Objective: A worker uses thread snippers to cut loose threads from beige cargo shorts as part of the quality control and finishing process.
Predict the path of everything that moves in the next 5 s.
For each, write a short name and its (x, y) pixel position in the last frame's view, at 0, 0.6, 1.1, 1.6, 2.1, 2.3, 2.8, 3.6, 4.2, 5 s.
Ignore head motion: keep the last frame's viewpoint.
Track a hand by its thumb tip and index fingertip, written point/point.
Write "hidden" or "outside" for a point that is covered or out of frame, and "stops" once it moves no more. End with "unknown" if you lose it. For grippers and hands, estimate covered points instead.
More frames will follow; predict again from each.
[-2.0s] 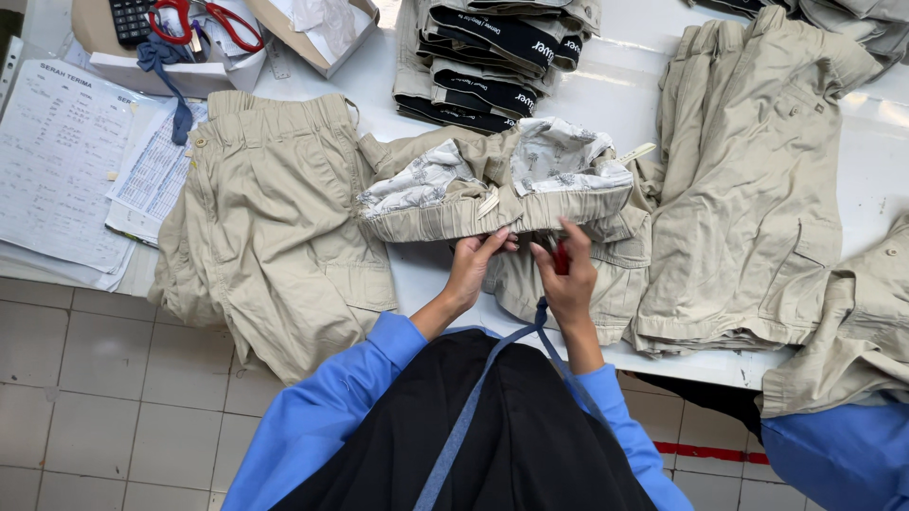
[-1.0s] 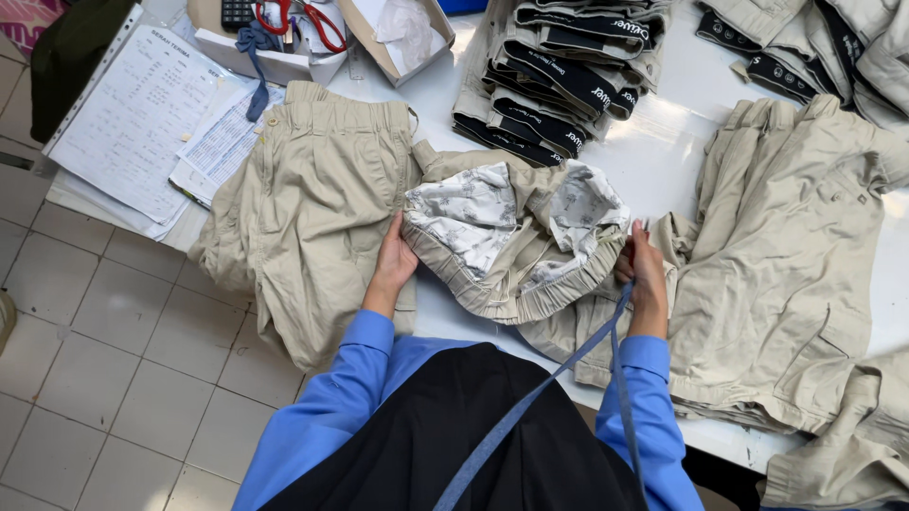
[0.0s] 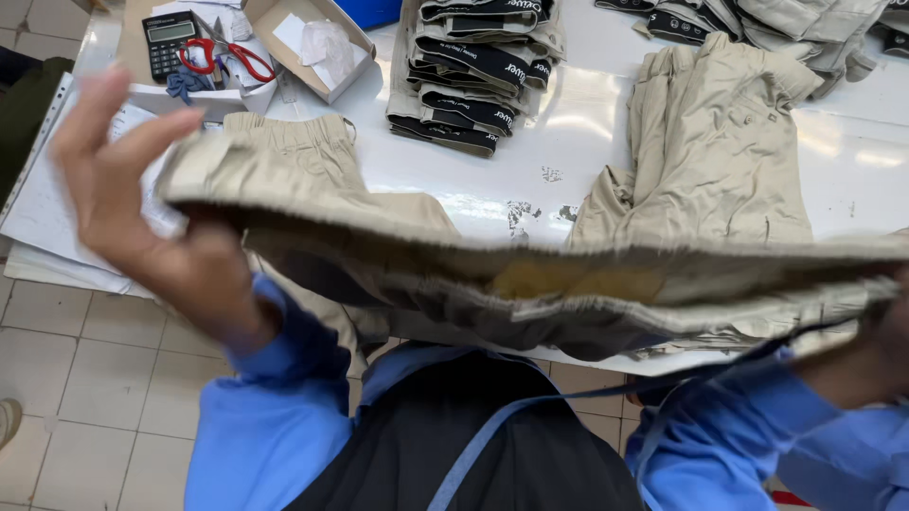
beige cargo shorts: (525, 284) (500, 224) (527, 223) (519, 224) (512, 217) (508, 213) (509, 215) (520, 218) (540, 216) (534, 211)
red thread snippers: (594, 229) (572, 250) (499, 245) (478, 254) (482, 239) (508, 237) (526, 240) (456, 244) (537, 216) (516, 222)
left hand: (215, 143)/(201, 114) (370, 251)/(350, 243) (453, 284)/(450, 284) (444, 237)/(457, 245) (444, 243)/(453, 242) (424, 232)/(430, 235) (383, 214)/(378, 211) (437, 244)/(438, 223) (461, 271)/(464, 260) (475, 239)/(466, 229)
right hand: (882, 256)/(887, 248) (550, 252)/(548, 248) (485, 238)/(479, 242) (449, 245)/(455, 254) (456, 238)/(469, 233) (478, 235)/(496, 230) (514, 232)/(516, 218) (456, 247)/(452, 234) (543, 223)/(529, 201) (493, 227)/(492, 227)

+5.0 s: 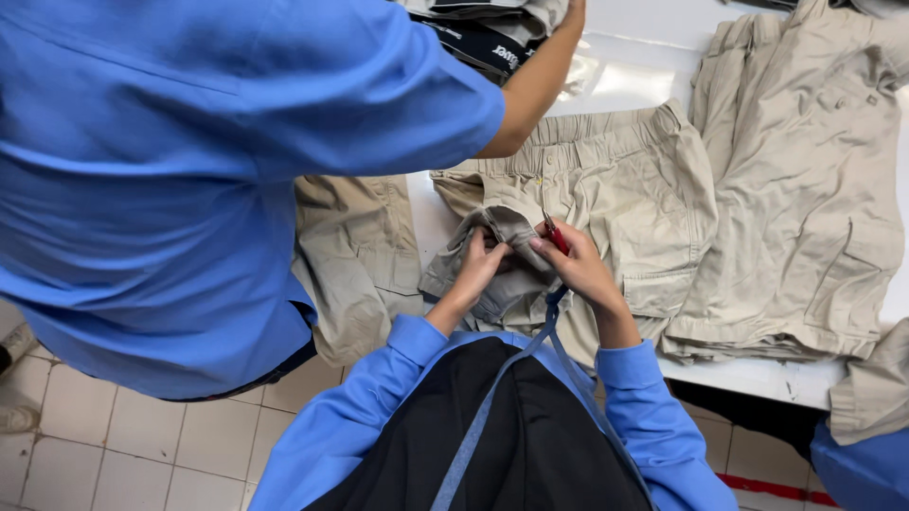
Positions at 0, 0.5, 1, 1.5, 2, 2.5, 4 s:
red thread snippers: (555, 237) (563, 231) (563, 196) (538, 245) (524, 233) (543, 234) (562, 232)
left hand: (509, 244)/(501, 231) (509, 239)/(497, 225) (496, 256)/(504, 250) (493, 247)/(501, 239) (492, 258)/(504, 248) (492, 237)/(482, 233) (486, 233)/(491, 225)
right hand: (529, 241)/(529, 241) (542, 231)/(545, 232) (558, 200)/(565, 191) (521, 229)/(525, 218) (507, 230)/(515, 237) (523, 225)/(529, 210) (535, 221)/(555, 203)

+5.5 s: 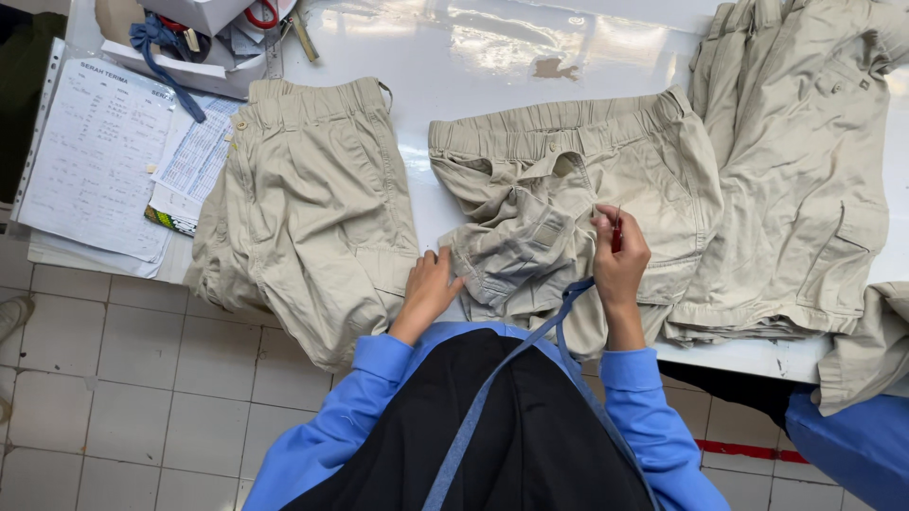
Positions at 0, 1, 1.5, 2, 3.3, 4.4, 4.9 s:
beige cargo shorts: (571, 210) (568, 225) (570, 225) (565, 222) (568, 212) (600, 224) (572, 225)
red thread snippers: (616, 233) (600, 259) (567, 221) (553, 218) (541, 296) (533, 284) (485, 278)
left hand: (463, 278)/(448, 257) (478, 229)/(474, 217) (510, 213)/(479, 179) (480, 220)/(467, 190) (456, 287)/(460, 262) (505, 290)/(520, 280) (477, 253)/(483, 251)
right hand: (606, 214)/(600, 206) (585, 247)/(582, 242) (542, 214)/(542, 220) (529, 220)/(531, 227) (536, 291)/(532, 278) (504, 288)/(531, 240) (484, 288)/(501, 232)

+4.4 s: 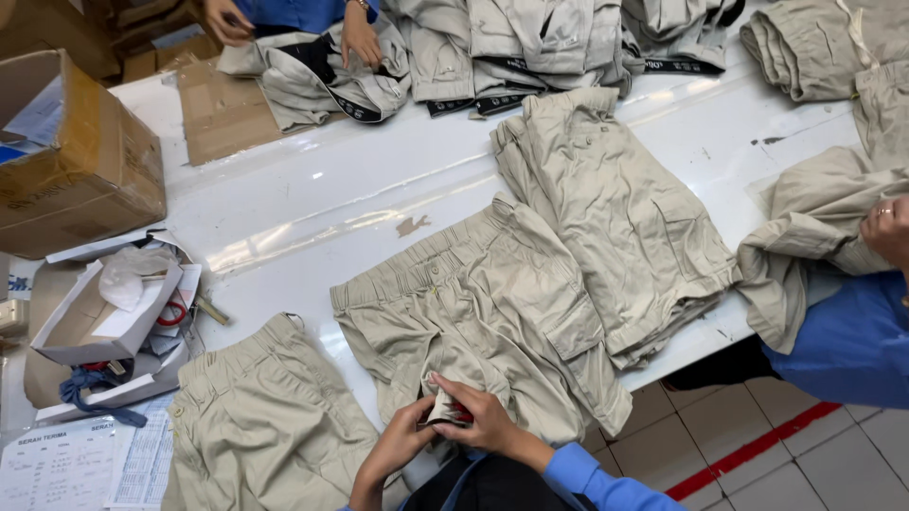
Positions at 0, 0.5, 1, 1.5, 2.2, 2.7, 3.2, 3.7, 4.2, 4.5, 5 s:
beige cargo shorts: (480, 329) (468, 339) (460, 335) (463, 333) (453, 326) (416, 355) (407, 360) (390, 362) (394, 354) (387, 352) (391, 365)
red thread snippers: (456, 407) (427, 423) (476, 372) (545, 351) (510, 342) (567, 302) (524, 307) (479, 282) (510, 314) (464, 365) (508, 325)
left hand: (444, 424)/(453, 407) (411, 405)/(415, 400) (350, 385)/(353, 379) (375, 365)/(381, 363) (291, 401)/(298, 402) (167, 507)/(176, 505) (476, 395)/(469, 365) (411, 366)/(391, 340) (437, 373)/(422, 345) (428, 327)/(429, 322) (410, 347)/(410, 335)
right hand: (436, 426)/(435, 374) (433, 431)/(417, 378) (482, 389)/(462, 357) (528, 360)/(526, 353) (499, 367)/(501, 360) (553, 308)/(566, 316) (511, 319)/(517, 327) (470, 293)/(476, 265) (494, 320)/(506, 310) (457, 366)/(459, 355) (481, 332)/(473, 322)

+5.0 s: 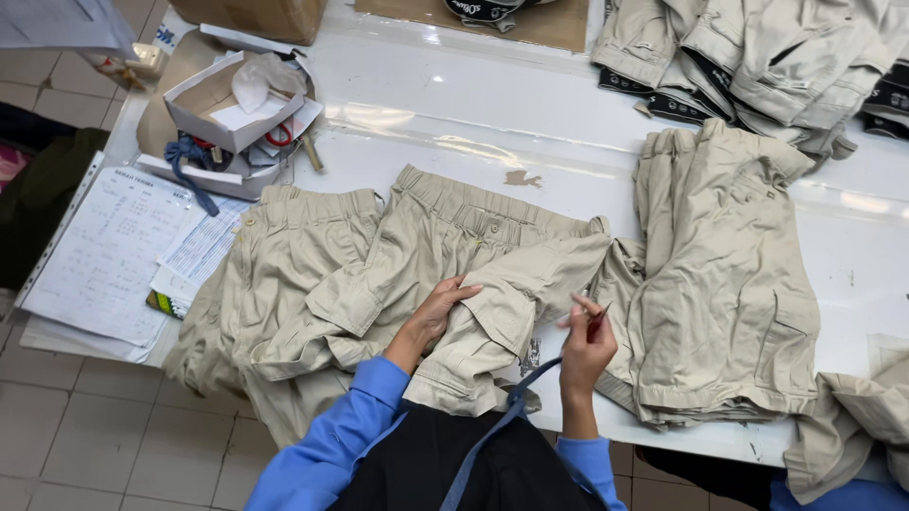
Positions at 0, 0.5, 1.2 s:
red thread snippers: (596, 324) (558, 321) (547, 339)
left hand: (482, 287)/(485, 276) (472, 273)/(469, 259) (483, 310)/(481, 310)
right hand: (566, 313)/(564, 301) (531, 315)/(541, 314) (520, 325)/(543, 305)

